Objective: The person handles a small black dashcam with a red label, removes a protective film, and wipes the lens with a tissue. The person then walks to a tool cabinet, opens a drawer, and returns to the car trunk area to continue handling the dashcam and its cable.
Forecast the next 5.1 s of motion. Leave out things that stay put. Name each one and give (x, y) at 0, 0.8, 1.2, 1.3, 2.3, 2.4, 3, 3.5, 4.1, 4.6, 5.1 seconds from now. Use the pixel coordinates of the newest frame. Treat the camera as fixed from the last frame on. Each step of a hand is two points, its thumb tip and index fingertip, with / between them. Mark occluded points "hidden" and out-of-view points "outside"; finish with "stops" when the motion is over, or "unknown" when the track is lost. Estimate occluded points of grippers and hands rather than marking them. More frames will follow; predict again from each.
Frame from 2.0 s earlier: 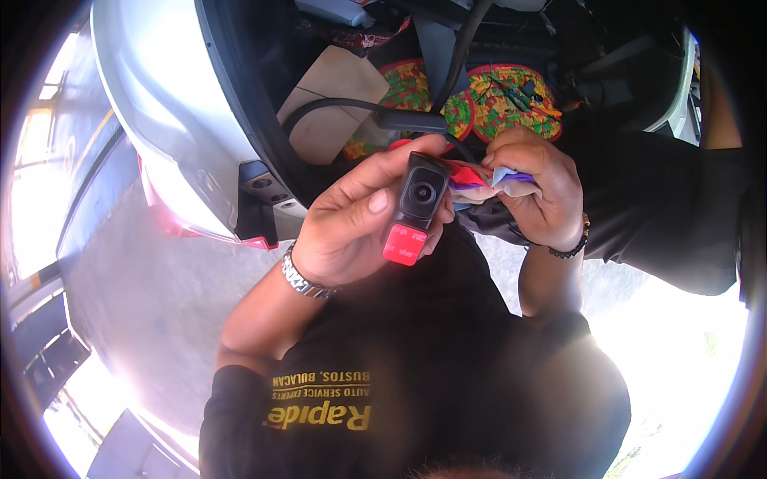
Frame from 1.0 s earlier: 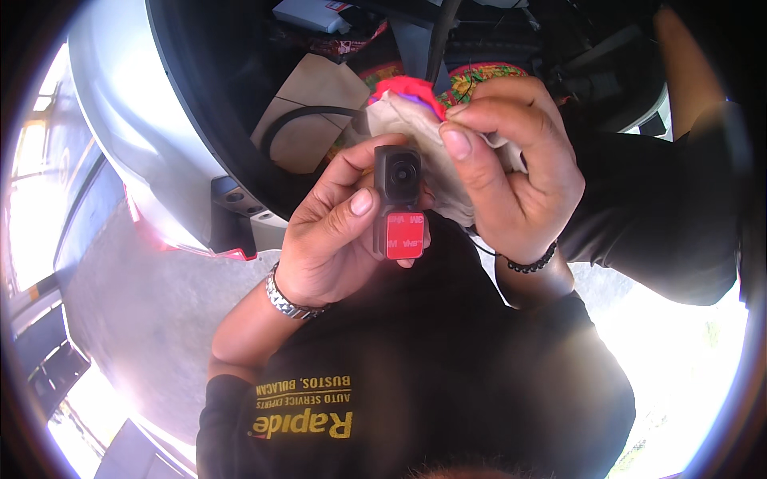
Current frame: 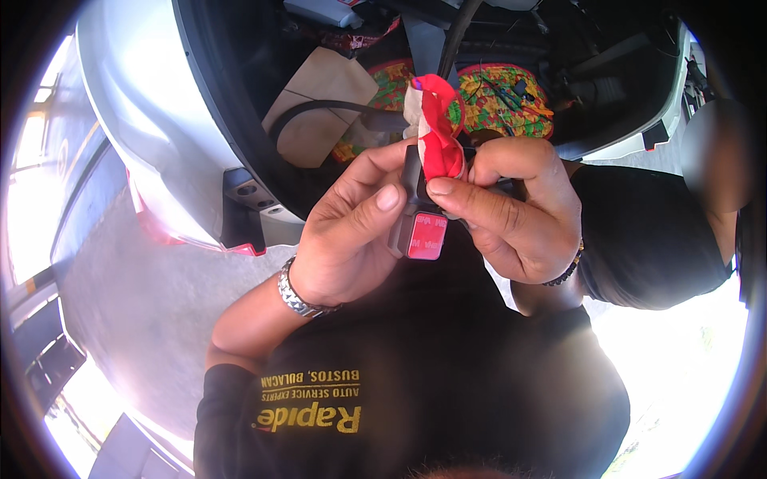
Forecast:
small black dashcam with red label: (423, 204) (422, 227) (424, 230) (427, 233) (404, 207) (406, 208) stops
beige and red wiping cloth: (436, 129) (455, 138) (492, 176) (491, 221) (462, 197) (464, 191) (473, 196) (479, 189) (468, 190) (460, 200) (476, 190)
left hand: (383, 193)/(422, 142) (363, 226)/(439, 139) (367, 229)/(446, 148) (368, 232)/(444, 152) (372, 205)/(406, 140) (373, 209)/(409, 140) (379, 207)/(409, 138) (383, 210)/(410, 141) (380, 212)/(407, 149) (381, 208)/(405, 147) (370, 199)/(401, 144)
right hand: (456, 196)/(445, 174) (498, 171)/(521, 156) (595, 233)/(576, 194) (538, 240)/(546, 201) (437, 206)/(425, 202) (438, 206)/(425, 202) (446, 205)/(434, 204) (448, 203)/(442, 206) (439, 206)/(434, 204) (440, 214)/(426, 207) (451, 200)/(439, 187)

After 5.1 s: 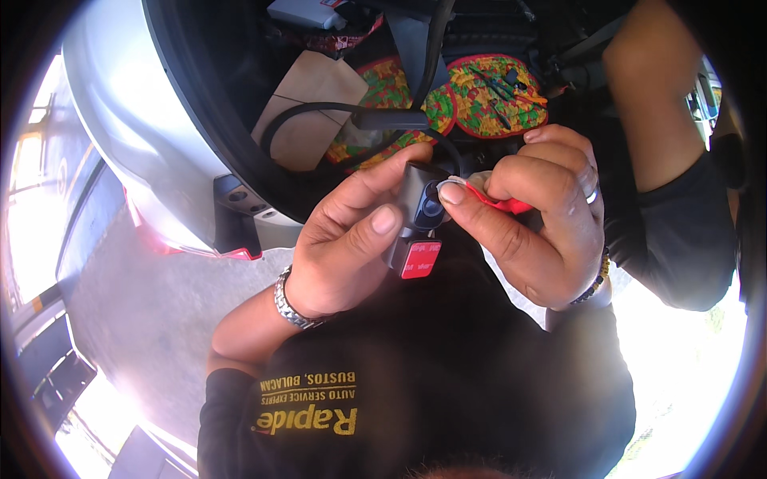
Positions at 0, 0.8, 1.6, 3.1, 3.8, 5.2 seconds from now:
small black dashcam with red label: (419, 219) (423, 230) (402, 249) (336, 181) (347, 211) (414, 217)
beige and red wiping cloth: (489, 194) (466, 226) (460, 237) (382, 128) stops
left hand: (376, 211)/(405, 147) (388, 232)/(415, 165) (368, 253)/(392, 185) (299, 184)/(320, 132) (306, 215)/(340, 148) (397, 219)/(407, 164)
right hand: (464, 207)/(452, 196) (452, 242)/(448, 231) (437, 255)/(423, 252) (432, 210)/(430, 189) (463, 198)/(461, 182) (432, 217)/(426, 157)

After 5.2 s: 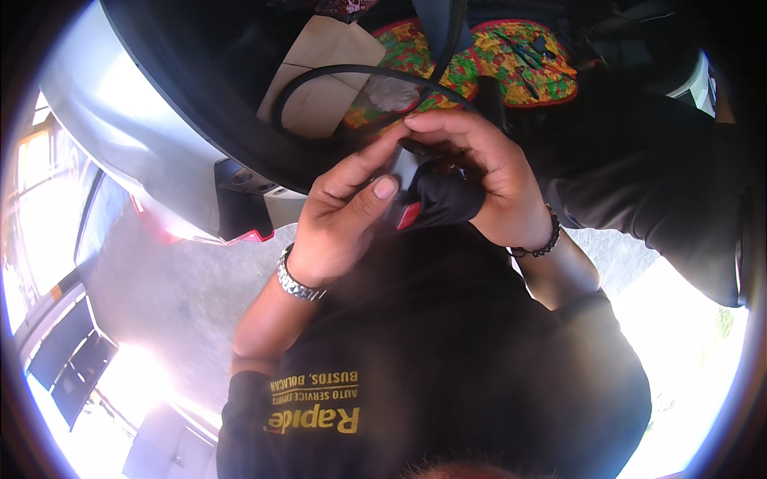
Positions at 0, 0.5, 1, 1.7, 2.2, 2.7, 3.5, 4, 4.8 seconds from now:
small black dashcam with red label: (407, 183) (415, 184) (399, 179) (407, 214) (410, 211) (417, 206) (417, 196) (423, 203) (415, 203)
left hand: (389, 185)/(400, 130) (398, 187)/(408, 130) (368, 172)/(392, 117) (379, 215)/(394, 144) (397, 214)/(406, 156) (406, 207)/(414, 149) (406, 197)/(415, 143) (413, 204)/(423, 151) (403, 202)/(410, 147)
right hand: (427, 184)/(417, 122) (432, 188)/(423, 115) (454, 184)/(453, 113) (455, 217)/(449, 166) (428, 207)/(413, 155) (434, 203)/(419, 150) (435, 197)/(422, 144) (439, 214)/(425, 151) (445, 200)/(431, 150)

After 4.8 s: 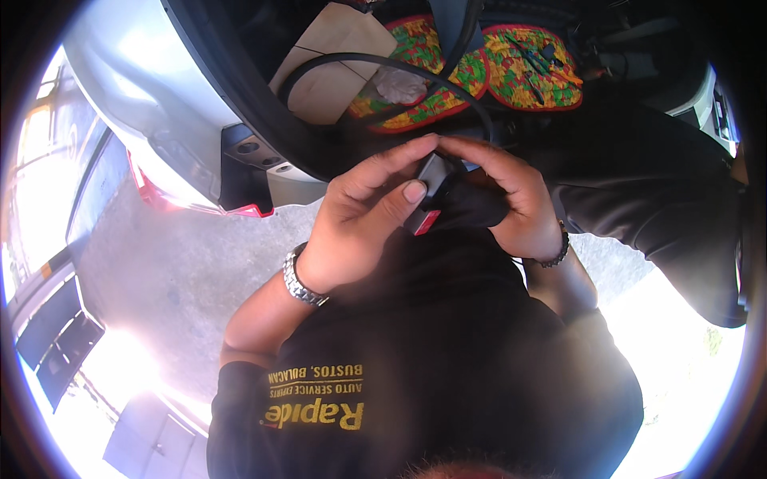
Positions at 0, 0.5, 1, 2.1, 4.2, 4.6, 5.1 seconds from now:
small black dashcam with red label: (428, 192) (408, 200) (428, 190) (408, 189) (319, 157) (247, 223) (300, 317)
left hand: (416, 189)/(426, 136) (361, 171)/(407, 103) (410, 189)/(421, 131) (365, 168)/(398, 106) (332, 193)/(273, 149) (247, 254)/(205, 222) (309, 332)/(276, 321)
right hand: (456, 192)/(446, 141) (485, 186)/(481, 176) (438, 190)/(433, 133) (478, 178)/(470, 156) (417, 180)/(406, 151) (422, 227)/(423, 188) (433, 261)/(423, 235)

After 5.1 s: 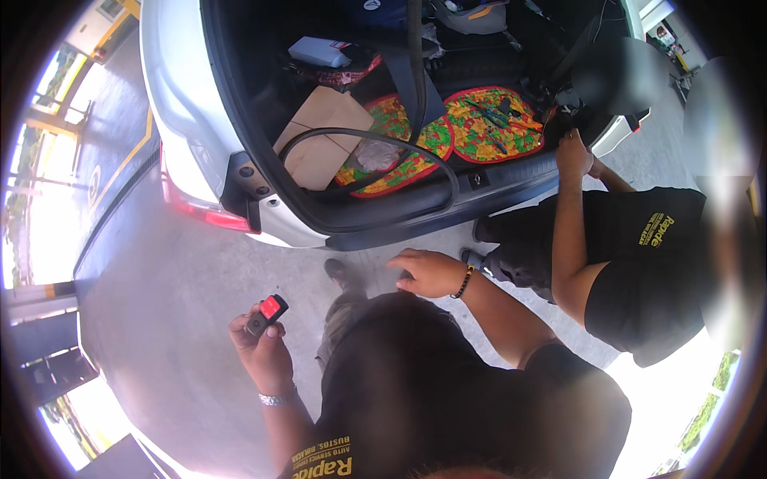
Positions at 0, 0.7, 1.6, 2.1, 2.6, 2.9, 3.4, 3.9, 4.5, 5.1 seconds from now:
small black dashcam with red label: (266, 315) (191, 377) (119, 258) (110, 233) (114, 174) (111, 131) (115, 81) (126, 50) (140, 24) (156, 5)
left hand: (272, 330)/(245, 317) (200, 388)/(181, 382) (196, 356)/(197, 358) (113, 232)/(111, 233) (115, 174)/(113, 173) (118, 175)/(118, 176) (115, 82)/(114, 82) (124, 96)/(124, 99) (141, 24)/(139, 24) (151, 31)/(150, 35)
right hand: (399, 287)/(390, 266) (388, 307)/(399, 301) (176, 166)/(181, 162) (202, 157)/(208, 158) (159, 97)/(164, 96) (161, 80)/(166, 79) (170, 69)/(172, 70) (165, 31)/(167, 32) (184, 22)/(186, 23) outside

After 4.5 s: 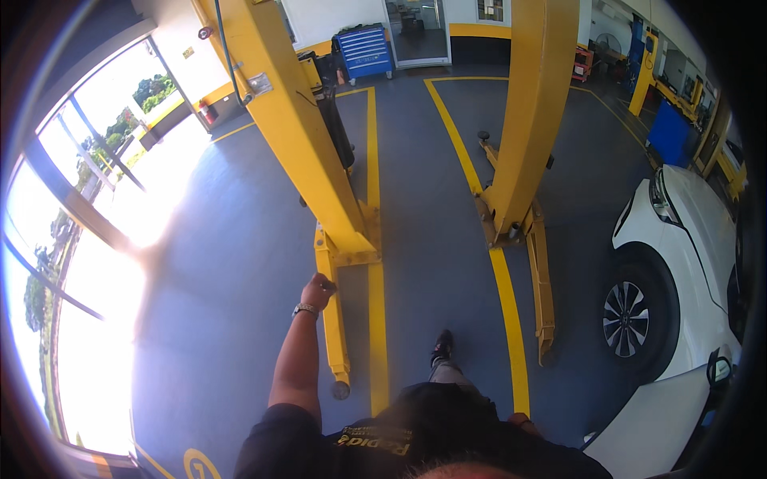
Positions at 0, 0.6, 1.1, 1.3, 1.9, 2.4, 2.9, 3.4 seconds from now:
small black dashcam with red label: (328, 284) (361, 169) (376, 122) (369, 124) (355, 99) (348, 85) (338, 69) (330, 55)
left hand: (336, 296)/(328, 286) (359, 307)/(353, 311) (378, 125)/(374, 124) (370, 124)/(365, 125) (355, 116)/(350, 122) (350, 85)/(347, 87) (342, 87)/(338, 91) (331, 54)/(328, 56)
right hand: (510, 428)/(510, 427) (489, 218)/(489, 221) (472, 192)/(474, 196) (464, 153)/(467, 157) (428, 105)/(429, 107) (417, 81)/(419, 84) (376, 39)/(376, 42) (379, 35)/(377, 38)

